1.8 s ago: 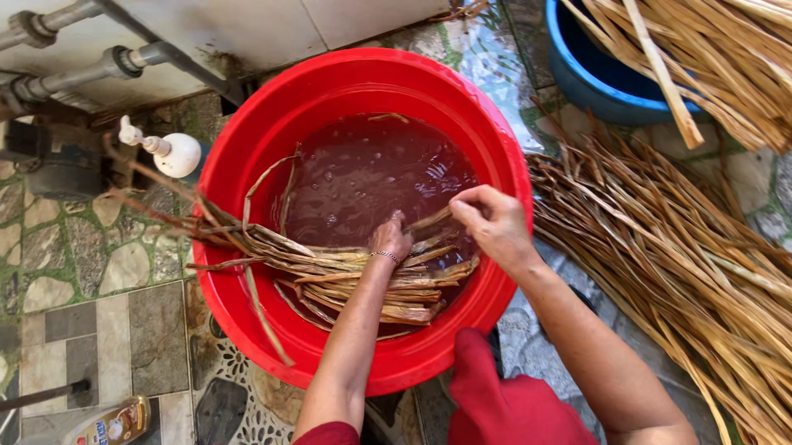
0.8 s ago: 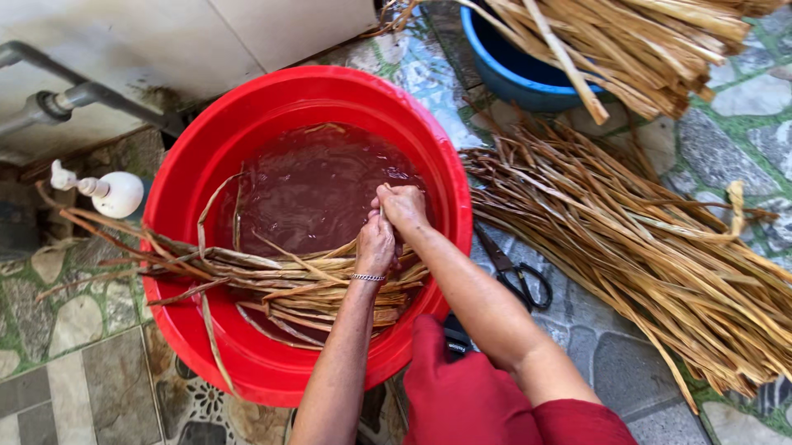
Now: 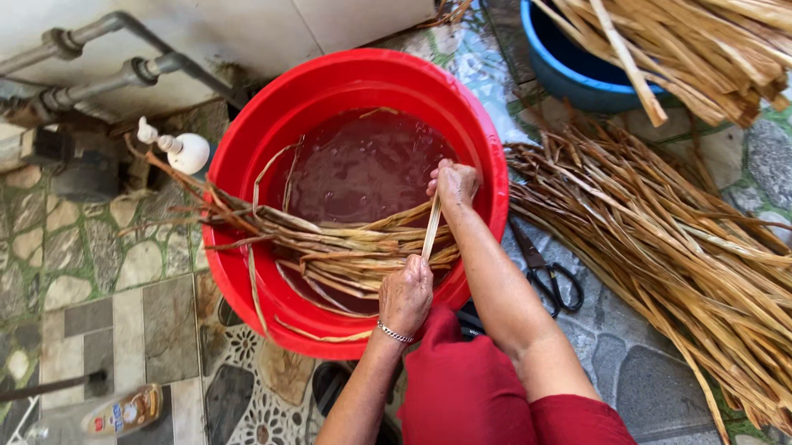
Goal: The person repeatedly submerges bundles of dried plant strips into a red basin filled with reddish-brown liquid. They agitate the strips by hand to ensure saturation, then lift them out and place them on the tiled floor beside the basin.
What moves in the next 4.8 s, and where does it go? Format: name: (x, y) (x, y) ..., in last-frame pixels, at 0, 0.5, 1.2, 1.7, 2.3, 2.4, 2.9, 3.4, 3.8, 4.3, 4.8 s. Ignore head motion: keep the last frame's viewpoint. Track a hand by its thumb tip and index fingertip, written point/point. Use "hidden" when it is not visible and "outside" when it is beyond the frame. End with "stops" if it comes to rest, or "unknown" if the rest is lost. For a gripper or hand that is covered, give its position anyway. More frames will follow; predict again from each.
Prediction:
gathered bunch of dried plant strips: (431, 232) (419, 270) (379, 181) (389, 181) (417, 219) (427, 224) (422, 214) (442, 194) (450, 189) (433, 145) (394, 199)
left hand: (427, 264)/(421, 272) (382, 361)/(375, 370) (300, 227)/(305, 212) (395, 234)/(398, 228) (414, 207)/(421, 211) (422, 204)/(428, 211) (418, 203)/(423, 207) (443, 211)/(451, 230) (431, 252)/(436, 264) (302, 231)/(297, 247) (397, 250)/(395, 237)
right hand: (451, 160)/(441, 174) (459, 160)/(448, 175) (460, 150)/(456, 148) (456, 155)/(450, 147) (410, 177)/(411, 183) (414, 176)/(416, 185) (414, 174)/(406, 182) (447, 139)/(440, 151) (492, 75)/(484, 91) (557, 58)/(531, 63) (437, 155)/(432, 160)

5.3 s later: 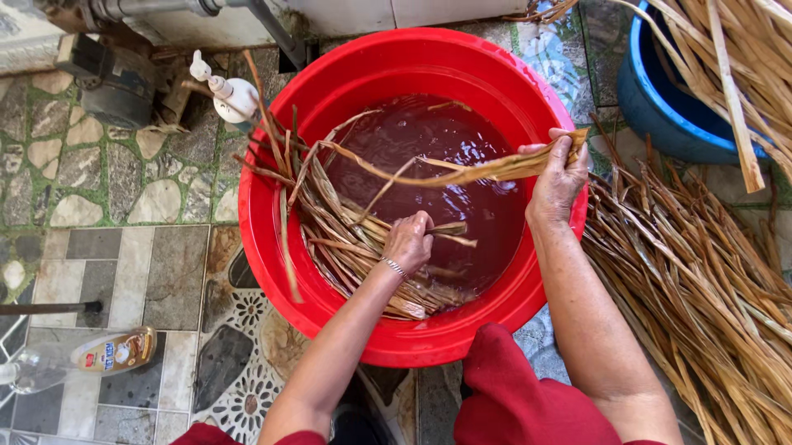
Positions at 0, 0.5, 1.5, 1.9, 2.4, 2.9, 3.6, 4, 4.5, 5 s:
gathered bunch of dried plant strips: (476, 173) (481, 182) (479, 201) (479, 204) (519, 192) (592, 163) (468, 220) (485, 190) (481, 193) (479, 180)
left hand: (428, 239)/(427, 226) (461, 198)/(452, 191) (454, 194)/(469, 191) (462, 191)/(468, 189) (498, 211)/(488, 214) (439, 233)/(430, 241) (453, 275)/(455, 270) (431, 194)/(441, 195) (469, 194)/(466, 217) (455, 225)/(457, 239)
right hand: (563, 136)/(554, 132) (476, 168)/(476, 168) (474, 167)/(462, 169) (461, 181)/(445, 184) (553, 121)/(541, 134) (738, 65)/(714, 80) (468, 232)/(459, 230) (481, 160)/(474, 158) (469, 177)/(467, 177) (496, 127)/(503, 137)

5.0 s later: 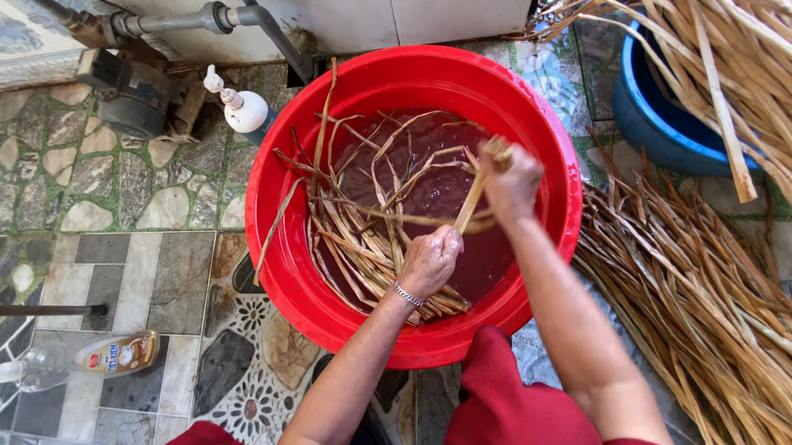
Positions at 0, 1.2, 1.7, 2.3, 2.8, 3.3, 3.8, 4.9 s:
gathered bunch of dried plant strips: (476, 192) (556, 131) (453, 188) (481, 191) (512, 165) (557, 152) (531, 130) (480, 209)
left hand: (454, 235)/(456, 249) (391, 262)/(409, 238) (425, 232)/(432, 226) (466, 209)/(465, 222) (447, 249)/(441, 256) (398, 272)/(389, 279) (395, 205)/(403, 203) (380, 202)/(380, 205)
right hand: (492, 142)/(499, 151) (713, 77)/(691, 65) (452, 215)/(455, 211) (478, 174)/(478, 175) (548, 107)/(550, 109) (631, 77)/(637, 78) (591, 101)/(588, 98) (479, 163)/(467, 176)

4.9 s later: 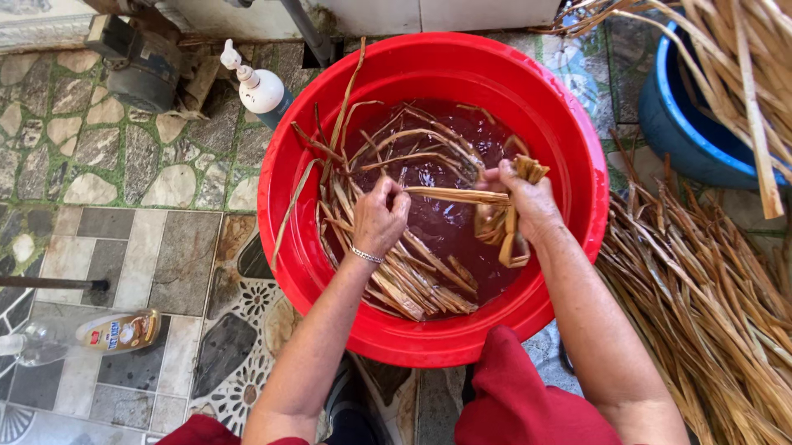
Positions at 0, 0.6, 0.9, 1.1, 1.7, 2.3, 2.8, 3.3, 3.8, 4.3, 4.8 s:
gathered bunch of dried plant strips: (501, 210) (495, 204) (495, 210) (500, 200) (563, 160) (558, 155) (503, 208) (499, 202) (499, 191) (582, 160) (591, 139)
left hand: (399, 194)/(398, 197) (459, 226)/(459, 211) (469, 195)/(468, 202) (481, 195)/(483, 205) (464, 272)/(460, 277) (420, 212)/(421, 206) (439, 246)/(439, 243) (481, 206)/(483, 208) (501, 214)/(494, 219) (469, 264)/(462, 269) (391, 232)/(390, 230)
right hand: (504, 162)/(490, 174) (485, 180)/(487, 176) (471, 191)/(465, 189) (481, 177)/(478, 182) (635, 95)/(616, 109) (617, 109)/(621, 111) (479, 206)/(481, 201) (486, 195)/(479, 189) (504, 175)/(505, 181) (631, 85)/(637, 82) (736, 41)/(710, 54)

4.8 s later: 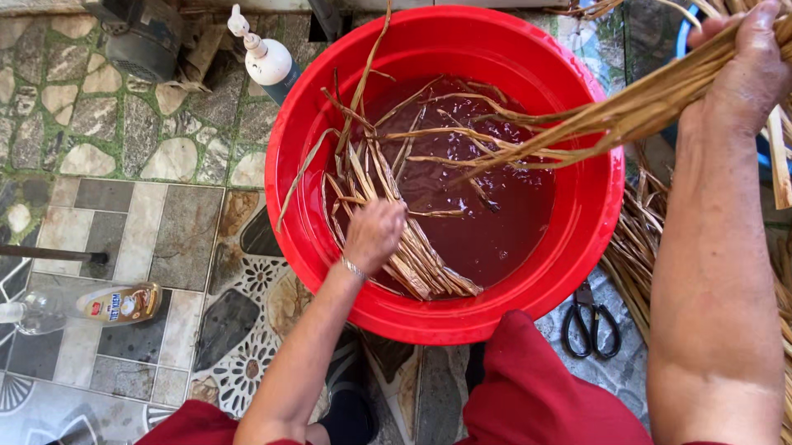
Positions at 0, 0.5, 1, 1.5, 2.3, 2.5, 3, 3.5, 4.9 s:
gathered bunch of dried plant strips: (606, 120) (522, 148) (527, 174) (505, 162) (573, 143) (583, 136) (526, 158) (511, 164) (575, 130)
left hand: (397, 212)/(396, 210) (433, 228)/(432, 226) (425, 197)/(431, 202) (474, 195)/(476, 201) (411, 238)/(407, 246) (389, 208)/(383, 214) (445, 261)/(445, 247) (440, 202)/(443, 203) (449, 240)/(444, 247)
right hand: (769, 16)/(740, 30) (483, 178)/(478, 175) (472, 205)/(459, 202) (479, 165)/(482, 163) (638, 52)/(643, 57) (687, 44)/(680, 59) (479, 191)/(472, 184) (481, 178)/(477, 177) (626, 41)/(637, 36)

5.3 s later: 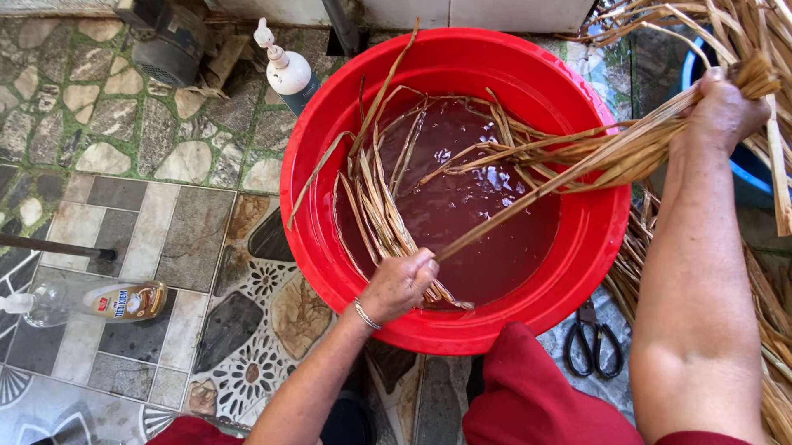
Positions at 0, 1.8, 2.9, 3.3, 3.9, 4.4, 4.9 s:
gathered bunch of dried plant strips: (613, 151) outside hidden hidden hidden hidden hidden
single dried plant strip: hidden hidden hidden (471, 278) (447, 239) (486, 210) (527, 176)
left hand: (429, 265)/(423, 274) (451, 260)/(453, 253) (425, 253)/(451, 238) (460, 262)/(455, 261) (444, 247)/(431, 231) (494, 220)/(488, 230) (516, 184)/(510, 207)
right hand: (713, 77)/(726, 72) outside outside unknown

